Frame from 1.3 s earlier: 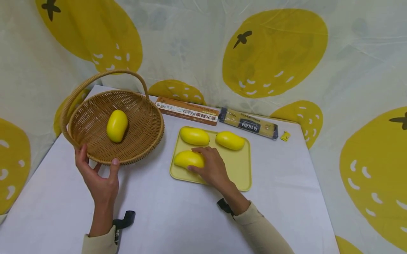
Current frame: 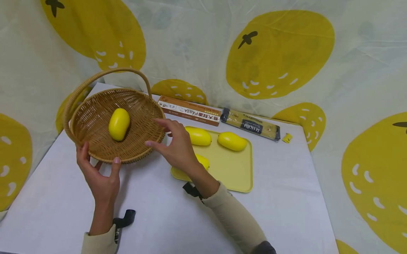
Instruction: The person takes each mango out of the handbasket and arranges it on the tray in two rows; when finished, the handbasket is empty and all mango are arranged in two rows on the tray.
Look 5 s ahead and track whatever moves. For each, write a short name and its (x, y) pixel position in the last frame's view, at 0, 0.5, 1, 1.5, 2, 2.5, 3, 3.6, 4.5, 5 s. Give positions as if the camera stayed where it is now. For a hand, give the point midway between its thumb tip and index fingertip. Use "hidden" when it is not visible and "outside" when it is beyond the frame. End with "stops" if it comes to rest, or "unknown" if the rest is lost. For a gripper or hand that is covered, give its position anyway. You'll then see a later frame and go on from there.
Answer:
yellow mango: (119, 124) (119, 124) (120, 124) (119, 125) (119, 126) (119, 131) (118, 133) (116, 133) (123, 130) (135, 132)
right hand: (153, 131) (132, 125) (118, 117) (116, 117) (115, 121) (115, 126) (113, 129) (112, 130) (120, 128) (133, 132)

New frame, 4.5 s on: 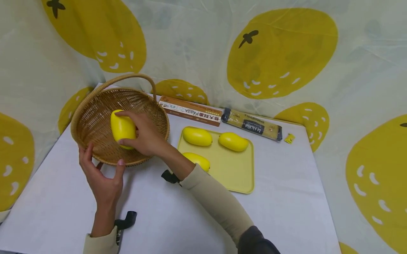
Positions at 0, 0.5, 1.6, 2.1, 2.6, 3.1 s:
yellow mango: (123, 129) (135, 131) (176, 138) (196, 139) (212, 145) (227, 154)
right hand: (120, 128) (132, 132) (176, 140) (197, 139) (215, 145) (230, 155)

